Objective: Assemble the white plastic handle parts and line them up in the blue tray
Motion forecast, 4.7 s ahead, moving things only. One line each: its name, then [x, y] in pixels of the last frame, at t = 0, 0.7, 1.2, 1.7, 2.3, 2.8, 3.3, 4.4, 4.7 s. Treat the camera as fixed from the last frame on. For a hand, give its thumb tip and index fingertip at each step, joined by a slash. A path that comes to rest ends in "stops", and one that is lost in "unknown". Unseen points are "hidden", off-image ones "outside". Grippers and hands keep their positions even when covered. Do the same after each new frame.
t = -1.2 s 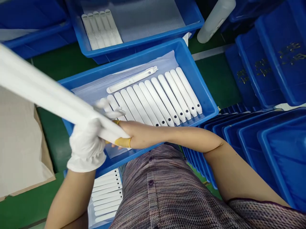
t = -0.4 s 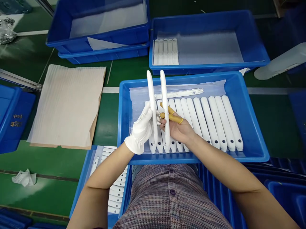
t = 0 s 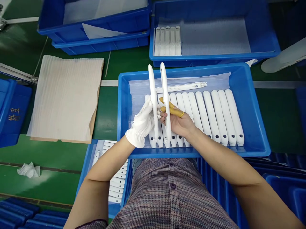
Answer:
white plastic handle shell: [153, 103] [109, 80] [147, 105] [146, 107] [143, 105] [135, 118] [131, 121] stops
white plastic handle shell: [166, 104] [151, 120] [165, 104] [161, 104] [162, 101] [166, 109] [157, 117] [140, 115] [140, 115]
white plastic handle shell: [153, 137] [153, 137] [153, 137] [153, 137] [153, 137] [153, 137] [153, 137] [153, 137] [146, 125]
white plastic handle shell: [160, 135] [160, 135] [160, 135] [160, 135] [160, 135] [160, 135] [160, 135] [160, 135] [154, 126]
left hand: [155, 100]/[158, 99] [131, 87]/[125, 74] [144, 95]/[155, 90] [147, 96]/[152, 89] [150, 104]/[161, 92] [137, 111]/[136, 105] [146, 77]/[144, 92] [135, 113]/[139, 108] [135, 113]/[139, 107]
right hand: [166, 109]/[163, 102] [155, 125]/[148, 117] [165, 105]/[165, 98] [162, 114]/[160, 98] [161, 118]/[159, 104] [164, 112]/[161, 99] [160, 121]/[152, 115] [145, 101]/[144, 100] [145, 90]/[147, 93]

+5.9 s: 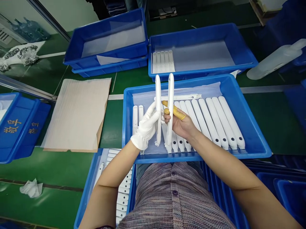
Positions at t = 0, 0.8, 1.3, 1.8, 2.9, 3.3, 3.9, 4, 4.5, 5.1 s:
white plastic handle shell: [158, 110] [152, 113] [151, 114] [151, 114] [143, 116] [144, 133] [145, 113] stops
white plastic handle shell: [170, 113] [164, 114] [159, 116] [160, 116] [160, 114] [154, 132] [153, 144] stops
white plastic handle shell: [165, 134] [165, 134] [165, 134] [165, 134] [165, 134] [165, 134] [165, 134] [164, 130] [159, 123] [144, 108]
white plastic handle shell: [174, 141] [174, 141] [174, 141] [174, 141] [174, 141] [174, 141] [174, 141] [170, 133] [167, 122] [164, 101]
left hand: [163, 111]/[161, 100] [150, 107]/[156, 104] [149, 105]/[157, 103] [155, 110]/[157, 104] [151, 112]/[159, 111] [149, 123]/[148, 111] [151, 121]/[149, 112] [153, 119]/[150, 109] [166, 113]/[168, 108] [154, 107]/[161, 104]
right hand: [170, 108]/[165, 104] [166, 109]/[162, 103] [159, 117]/[158, 106] [159, 118]/[158, 107] [165, 119]/[161, 105] [155, 127]/[154, 115] [157, 102]/[159, 103] [157, 98]/[159, 103] [167, 107]/[161, 102] [163, 117]/[161, 114]

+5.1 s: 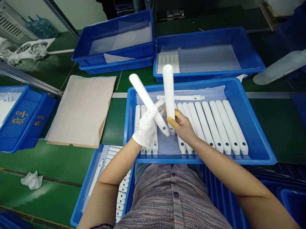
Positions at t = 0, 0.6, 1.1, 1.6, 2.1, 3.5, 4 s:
white plastic handle shell: [150, 105] [158, 108] [156, 112] [157, 110] [151, 110] [159, 132] [159, 132]
white plastic handle shell: [170, 100] [170, 109] [171, 107] [166, 107] [163, 105] [162, 109] [160, 109]
left hand: [158, 106]/[165, 103] [161, 109]/[162, 110] [155, 106]/[164, 104] [154, 106]/[159, 109] [157, 114]/[162, 118] [148, 91]/[148, 81] [144, 92]/[149, 89]
right hand: [166, 117]/[164, 114] [171, 118]/[163, 109] [171, 115]/[169, 106] [167, 122]/[165, 105] [167, 124]/[166, 111] [169, 124]/[164, 114] [169, 124]/[162, 116]

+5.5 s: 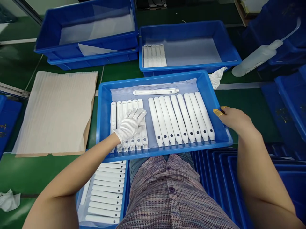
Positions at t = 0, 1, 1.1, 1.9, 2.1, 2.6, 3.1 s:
white plastic handle shell: [155, 122] [150, 116] [150, 116] [144, 112] [144, 113] [144, 111] [138, 111]
white plastic handle shell: [162, 122] [157, 114] [158, 115] [158, 110] [157, 109] [154, 110] [154, 104]
left hand: [142, 126]/[145, 112] [162, 119]/[161, 114] [159, 116]/[159, 110] [143, 103]/[150, 100] [141, 103]/[151, 101] [140, 103]/[146, 101] [142, 110]/[153, 101]
right hand: [213, 107]/[217, 112] [152, 111]/[151, 101] [155, 113]/[153, 109] [158, 102]/[156, 104] [156, 103]/[156, 104] [153, 110]/[152, 101] [155, 118]/[150, 103]

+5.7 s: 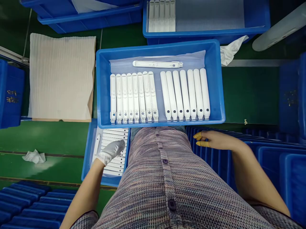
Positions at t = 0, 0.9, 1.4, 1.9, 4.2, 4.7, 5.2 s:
white plastic handle shell: [166, 95] [167, 91] [154, 62] [155, 80] [132, 71] [130, 67] [140, 74]
white plastic handle shell: [172, 95] [173, 92] [176, 50] [169, 78] [156, 88] [152, 94] [167, 81]
left hand: [131, 145]/[126, 149] [171, 84]/[168, 77] [169, 77]/[174, 72] [154, 70]/[160, 68] [122, 51]/[134, 47] [118, 54]/[137, 60] unknown
right hand: [195, 144]/[193, 140] [159, 57]/[161, 66] [174, 67]/[170, 65] [169, 70]/[163, 72] [158, 87]/[149, 86] [155, 93]/[148, 92] [166, 74]/[163, 69]

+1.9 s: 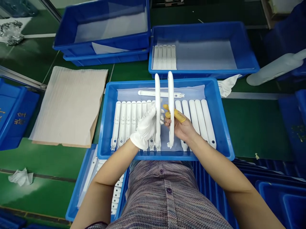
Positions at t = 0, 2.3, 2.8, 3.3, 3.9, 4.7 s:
white plastic handle shell: [158, 112] [137, 107] [135, 102] [144, 107] [153, 113] [129, 107]
white plastic handle shell: [171, 109] [158, 118] [155, 123] [170, 112] [165, 112] [156, 117]
left hand: [158, 106]/[163, 104] [130, 96]/[141, 90] [125, 96]/[143, 99] unknown
right hand: [172, 109]/[166, 108] [161, 125]/[152, 120] [158, 128]/[151, 125] [169, 112]/[166, 105] [161, 125]/[161, 108] [163, 130]/[152, 123]

